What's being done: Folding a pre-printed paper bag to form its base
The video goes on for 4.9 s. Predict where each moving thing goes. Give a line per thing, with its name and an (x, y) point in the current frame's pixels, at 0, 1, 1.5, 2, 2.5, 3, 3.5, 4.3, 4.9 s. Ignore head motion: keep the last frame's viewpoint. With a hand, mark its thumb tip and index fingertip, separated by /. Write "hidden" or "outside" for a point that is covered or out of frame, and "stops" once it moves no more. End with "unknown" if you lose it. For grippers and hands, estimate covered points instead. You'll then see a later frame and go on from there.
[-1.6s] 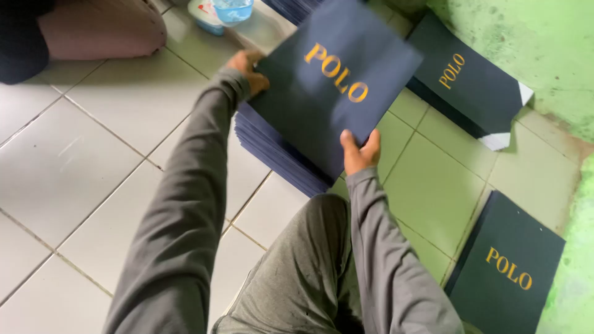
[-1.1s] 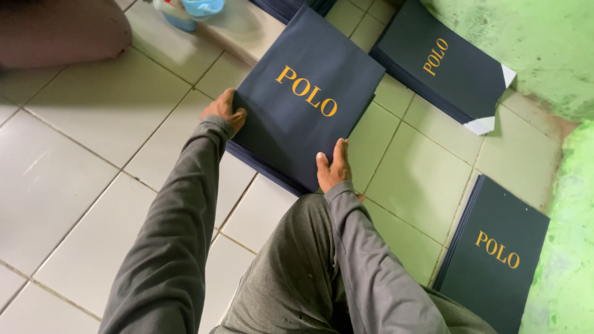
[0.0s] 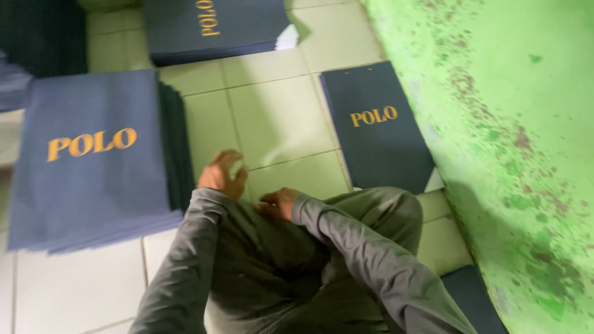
navy POLO paper bag: (379, 128) (365, 116) (381, 125) (375, 110) (344, 114) (336, 124) (334, 78) (342, 101) (360, 99)
left hand: (242, 170)/(242, 159) (318, 146)/(304, 137) (347, 147)/(345, 146) (333, 200)/(319, 163) (293, 189)/(280, 165) (310, 157)/(293, 112) (238, 71)/outside (301, 38)/(310, 19) (340, 127)/(318, 101)
right hand: (259, 207)/(260, 207) (343, 159)/(345, 138) (355, 154)/(350, 149) (349, 127)/(349, 129) (321, 122)/(318, 123) (314, 166)/(317, 137) (418, 40)/(410, 10) (384, 75)/(378, 59) (381, 172)/(372, 163)

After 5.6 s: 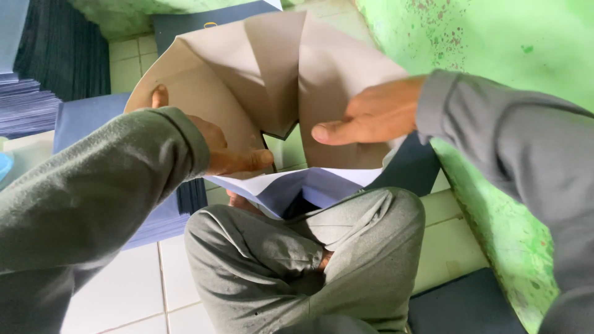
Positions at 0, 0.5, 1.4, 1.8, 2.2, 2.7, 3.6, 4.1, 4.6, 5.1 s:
navy POLO paper bag: (278, 116) (272, 152) (301, 117) (303, 126) (300, 123) (297, 117) (303, 99) (304, 96) (311, 99) (313, 100)
left hand: (287, 153)/(230, 197) (294, 247)/(259, 190) (279, 165)/(286, 158) (264, 213)/(266, 208) (248, 174)/(244, 176) (244, 153)/(230, 134) (271, 141)/(223, 121) (253, 128)/(223, 110) (246, 97)/(246, 123) (241, 78)/(237, 111)
right hand: (311, 141)/(367, 151) (362, 305)/(376, 236) (339, 167)/(339, 148) (361, 164)/(364, 155) (360, 143)/(365, 142) (340, 131)/(344, 108) (295, 184)/(294, 139) (292, 185)/(285, 142) (291, 185)/(287, 142) (287, 189)/(286, 140)

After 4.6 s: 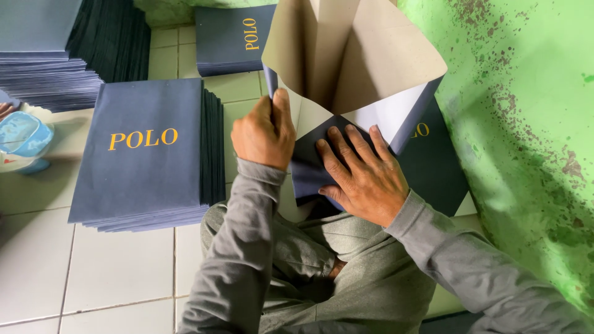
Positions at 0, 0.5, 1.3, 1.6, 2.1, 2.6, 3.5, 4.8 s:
navy POLO paper bag: (348, 102) (350, 103) (363, 93) (358, 96) (368, 120) (363, 122) (353, 111) (355, 90)
left hand: (282, 94)/(278, 119) (280, 74)/(271, 106) (310, 111)/(285, 80) (297, 110)/(287, 95) (301, 106)/(298, 113) (301, 106)/(304, 97) (289, 137)/(289, 111) (360, 173)/(316, 124)
right hand: (316, 187)/(318, 143) (311, 190)/(317, 142) (285, 90)/(293, 89) (287, 85)/(278, 51) (307, 81)/(307, 90) (315, 81)/(327, 94) (329, 55)/(319, 66) (381, 135)/(359, 128)

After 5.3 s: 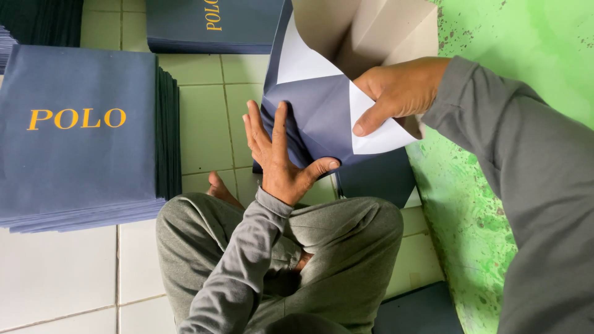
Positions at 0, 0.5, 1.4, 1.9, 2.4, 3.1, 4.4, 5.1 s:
navy POLO paper bag: (342, 83) (341, 80) (338, 83) (340, 84) (346, 89) (357, 93) (346, 90) (345, 85)
left hand: (338, 165)/(282, 106) (338, 165)/(303, 113) (340, 155)/(334, 135) (356, 149)/(347, 129) (354, 149)/(349, 140) (361, 151)/(360, 146) (349, 161)/(336, 163) (325, 128)/(320, 100)
right hand: (358, 133)/(353, 133) (347, 129)/(329, 112) (358, 114)/(356, 42) (382, 116)/(381, 112) (406, 132)/(403, 125) (414, 126)/(412, 125) (411, 125)/(407, 132) (406, 110)/(413, 81)

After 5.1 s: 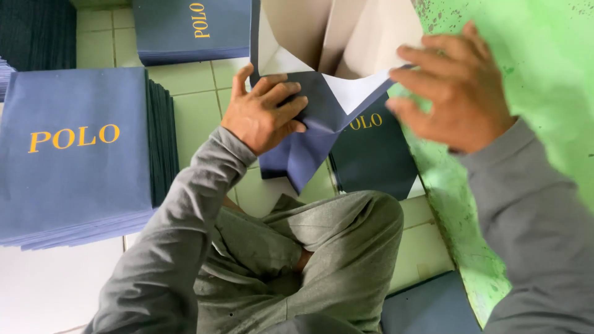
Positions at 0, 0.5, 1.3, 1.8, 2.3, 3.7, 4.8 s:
navy POLO paper bag: (325, 82) (324, 79) (322, 81) (316, 84) (322, 83) (370, 95) (325, 83)
left hand: (310, 126)/(303, 99) (300, 127)/(282, 82) (310, 117)/(290, 93) (304, 114)/(294, 106) (306, 117)/(302, 108) (303, 142)/(300, 142) (259, 142)/(257, 147)
right hand: (388, 101)/(392, 71) (329, 132)/(351, 116) (323, 121)/(340, 102) (331, 116)/(338, 109) (354, 117)/(359, 112) (327, 127)/(324, 111) (331, 156)/(333, 112)

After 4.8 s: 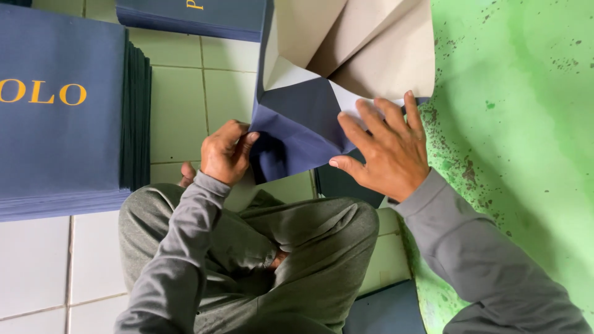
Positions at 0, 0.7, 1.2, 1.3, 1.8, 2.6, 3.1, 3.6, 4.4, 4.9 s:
navy POLO paper bag: (336, 83) (310, 87) (303, 83) (300, 82) (306, 80) (306, 68) (283, 75) (281, 89) (280, 93) (311, 98)
left hand: (256, 132)/(252, 137) (293, 164)/(240, 126) (309, 158)/(218, 118) (307, 158)/(214, 115) (298, 153)/(240, 75) (308, 149)/(309, 135) (200, 112)/(211, 112) (320, 108)/(252, 89) (210, 120)/(196, 118) (267, 157)/(278, 152)
right hand: (332, 158)/(341, 115) (294, 123)/(301, 72) (291, 122)/(287, 72) (292, 119)/(290, 68) (289, 130)/(283, 80) (302, 85)/(289, 54) (438, 41)/outside (335, 76)/(338, 82) (329, 147)/(342, 130) (341, 138)/(331, 123)

